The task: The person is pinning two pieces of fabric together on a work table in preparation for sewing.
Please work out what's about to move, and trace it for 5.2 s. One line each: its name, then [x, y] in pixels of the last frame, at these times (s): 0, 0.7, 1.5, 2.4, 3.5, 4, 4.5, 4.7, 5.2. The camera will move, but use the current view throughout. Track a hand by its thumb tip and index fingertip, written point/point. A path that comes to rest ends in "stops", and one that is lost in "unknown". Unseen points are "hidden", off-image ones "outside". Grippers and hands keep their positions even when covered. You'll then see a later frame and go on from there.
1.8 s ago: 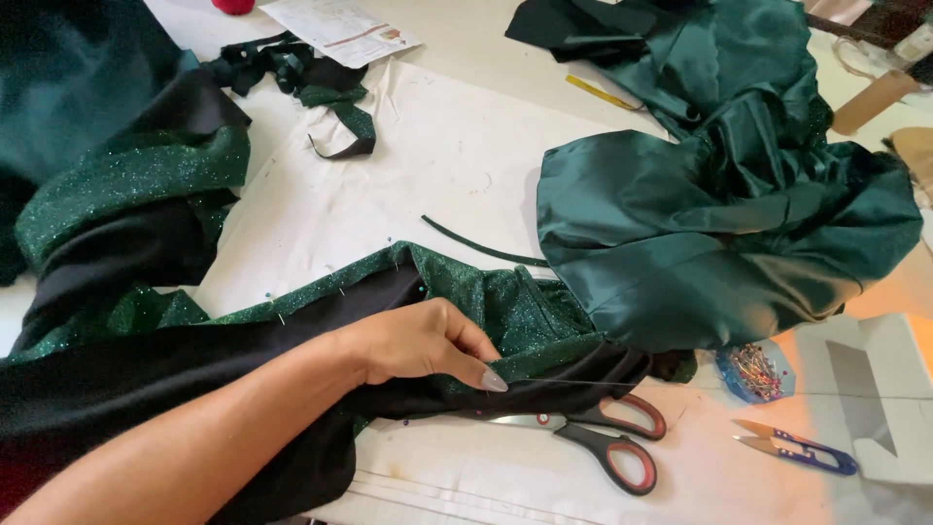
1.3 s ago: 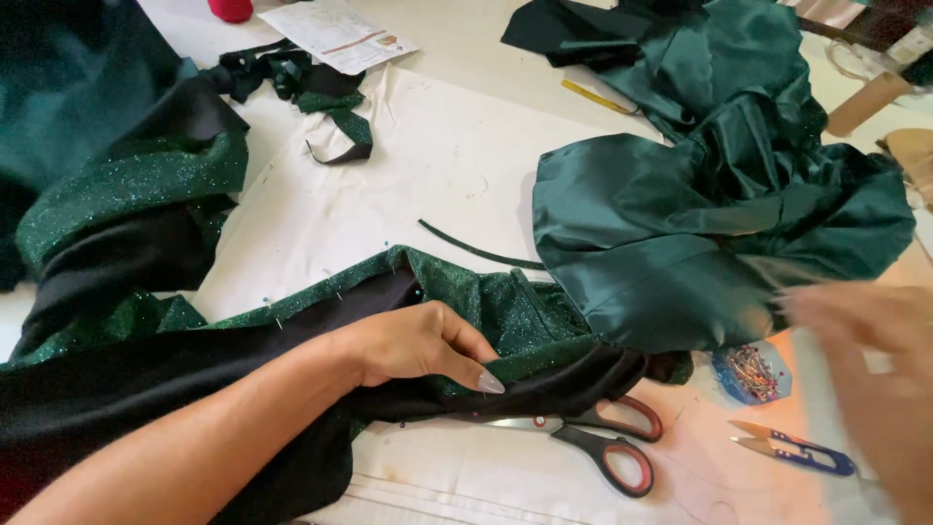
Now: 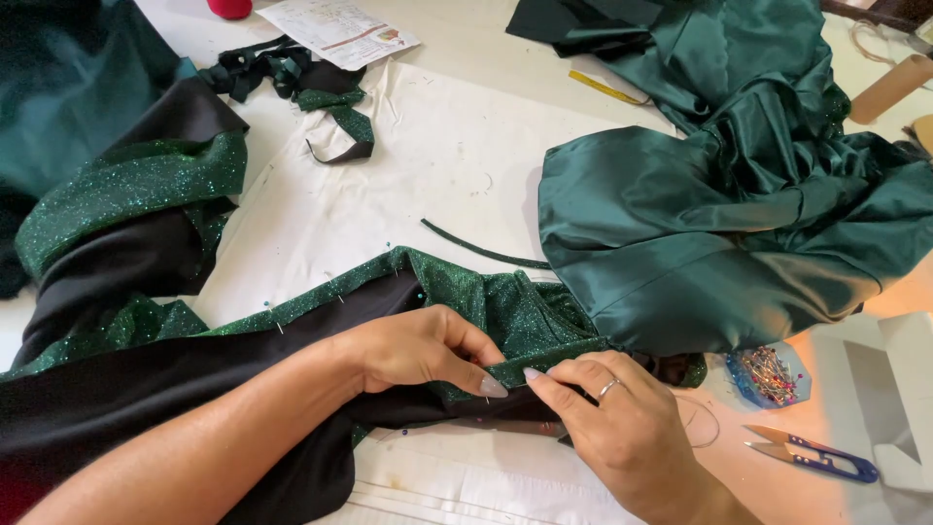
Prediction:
sewing needle with thread: [519, 386] [516, 387] [512, 386] [510, 395] hidden hidden hidden [621, 392] [499, 391]
left hand: [494, 392]/[503, 387] [494, 392]/[503, 385] [478, 395]/[484, 385] [481, 396]/[488, 386] [475, 394]/[484, 384] [471, 392]/[484, 383] [469, 393]/[483, 382] [470, 397]/[473, 387] [476, 395]/[479, 393]
right hand: [560, 377]/[535, 373] [550, 379]/[529, 375] [535, 389]/[526, 376] [518, 406]/[519, 392] unknown

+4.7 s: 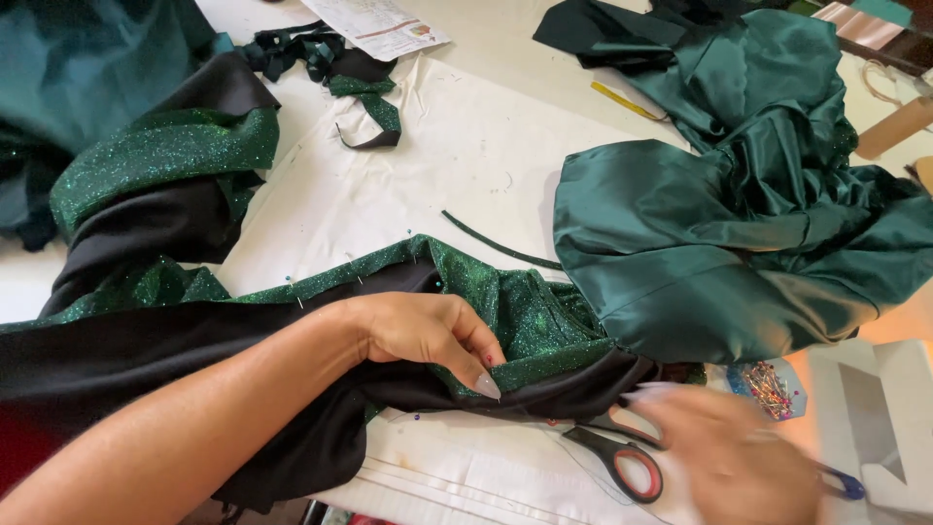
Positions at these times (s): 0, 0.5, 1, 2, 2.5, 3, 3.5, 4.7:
sewing needle with thread: [627, 401] [520, 388] [518, 388] [516, 396] [514, 395] [510, 401] [512, 396] [516, 393]
right hand: [689, 451]/[665, 406] [559, 383]/[531, 378] [555, 384]/[530, 378] [530, 400]/[528, 390] [531, 389]/[533, 387] [547, 382]/[529, 388] [545, 387]/[531, 387] [542, 391]/[536, 392]

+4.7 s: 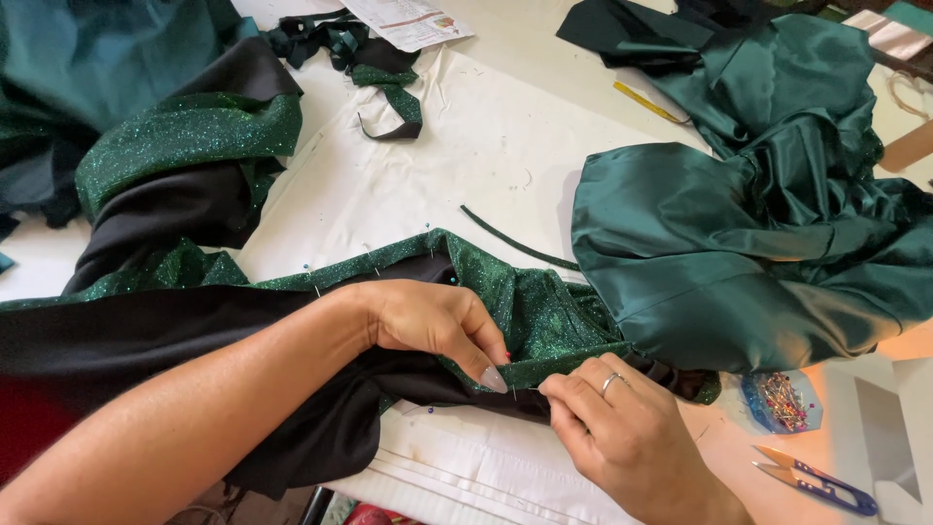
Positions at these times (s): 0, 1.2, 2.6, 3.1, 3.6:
sewing needle with thread: [531, 389] [502, 397] hidden hidden hidden
right hand: [556, 388]/[551, 389] [506, 411]/[510, 385] unknown

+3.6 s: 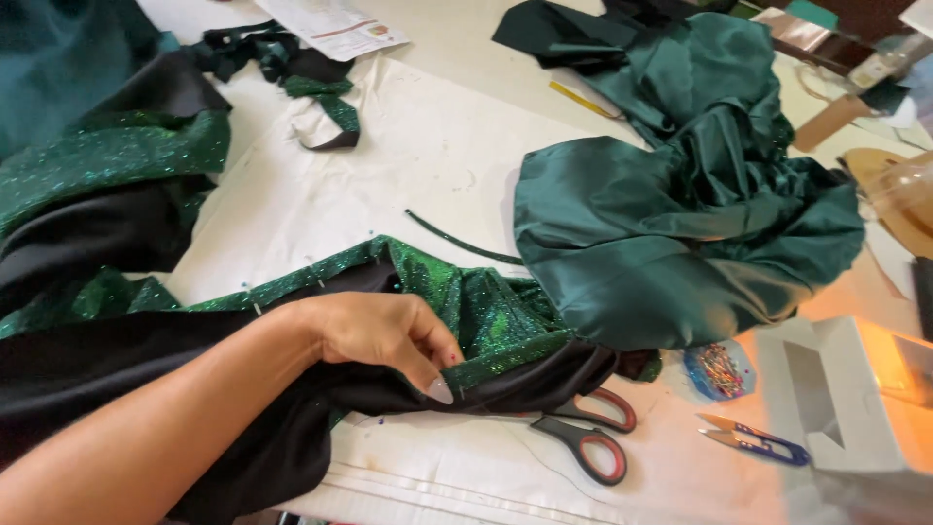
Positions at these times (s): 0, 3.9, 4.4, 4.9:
black and glittery green garment: [367, 283] [470, 293] stops
scissors with black and red handles: [535, 420] [579, 344] [478, 229] [466, 134]
left hand: [437, 388]/[455, 378] [522, 350]/[536, 336] [415, 235]/[423, 219] [459, 155]/[457, 152]

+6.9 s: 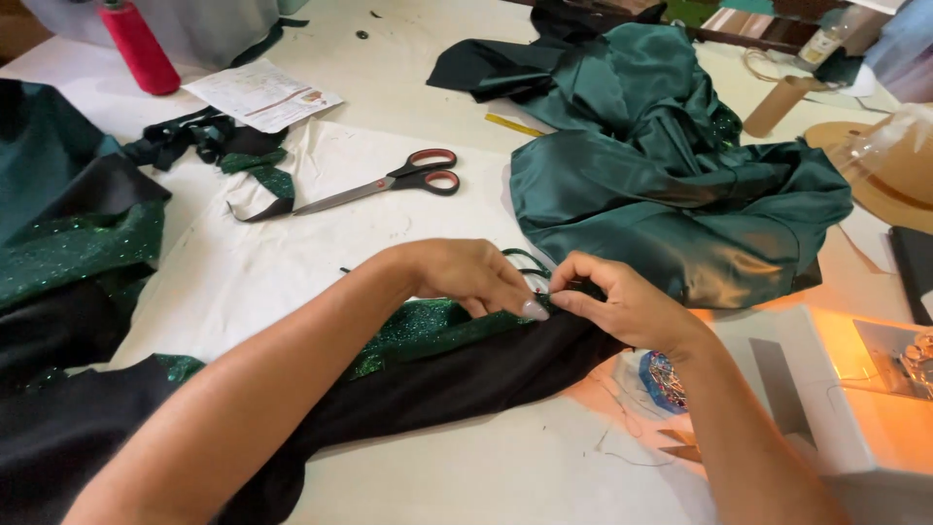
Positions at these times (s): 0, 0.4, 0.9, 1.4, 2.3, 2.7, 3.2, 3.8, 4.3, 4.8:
black and glittery green garment: [401, 382] [401, 367] [392, 366] [401, 360] [423, 362] [422, 361] [420, 357] stops
sewing needle with thread: hidden hidden [534, 295] [540, 295] [558, 298] [571, 294] [547, 311] [545, 314] stops
left hand: [533, 308]/[528, 307] [505, 327]/[512, 322] [504, 317]/[511, 311] [520, 326]/[533, 323] [529, 321]/[538, 322] [527, 338]/[540, 336] [530, 331]/[544, 330] stops
right hand: [553, 298]/[551, 294] [570, 266]/[555, 260] [549, 300]/[544, 290] [566, 289]/[558, 289] [573, 289]/[566, 287] [583, 300]/[576, 293] [572, 304]/[558, 310] [569, 304]/[552, 312] [563, 306]/[549, 312] [551, 308]/[545, 315]

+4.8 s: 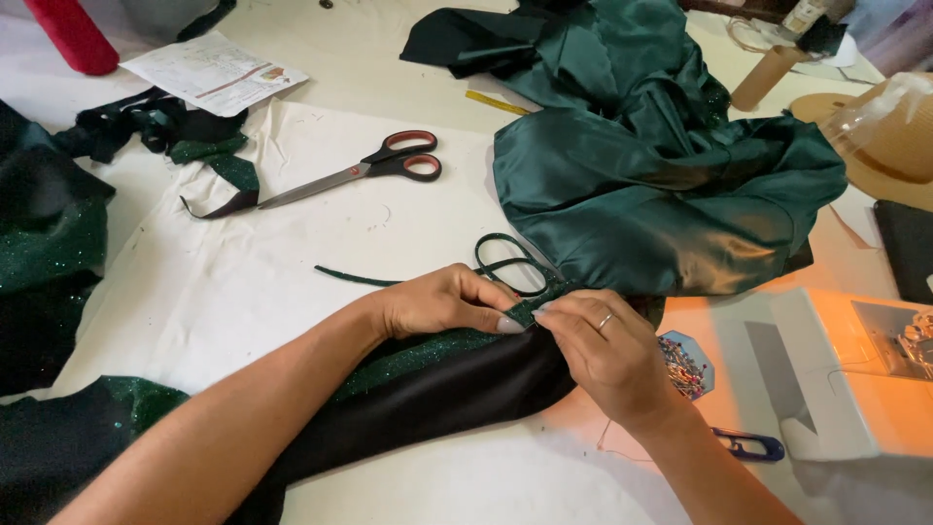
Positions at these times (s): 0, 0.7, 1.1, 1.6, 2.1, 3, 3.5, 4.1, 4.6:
sewing needle with thread: [534, 319] [531, 320] [532, 317] [529, 313] [511, 323] hidden hidden hidden [522, 314]
left hand: [520, 331]/[532, 330] [510, 327]/[526, 325] [508, 324]/[526, 321] [509, 324]/[533, 323] [510, 328]/[532, 327] [513, 324]/[530, 320] [512, 322]/[530, 320] [507, 305]/[525, 304] [506, 319]/[513, 324]
right hand: [546, 307]/[539, 315] [547, 305]/[543, 313] [551, 309]/[540, 311] [540, 332]/[539, 301] [521, 328]/[519, 332] unknown

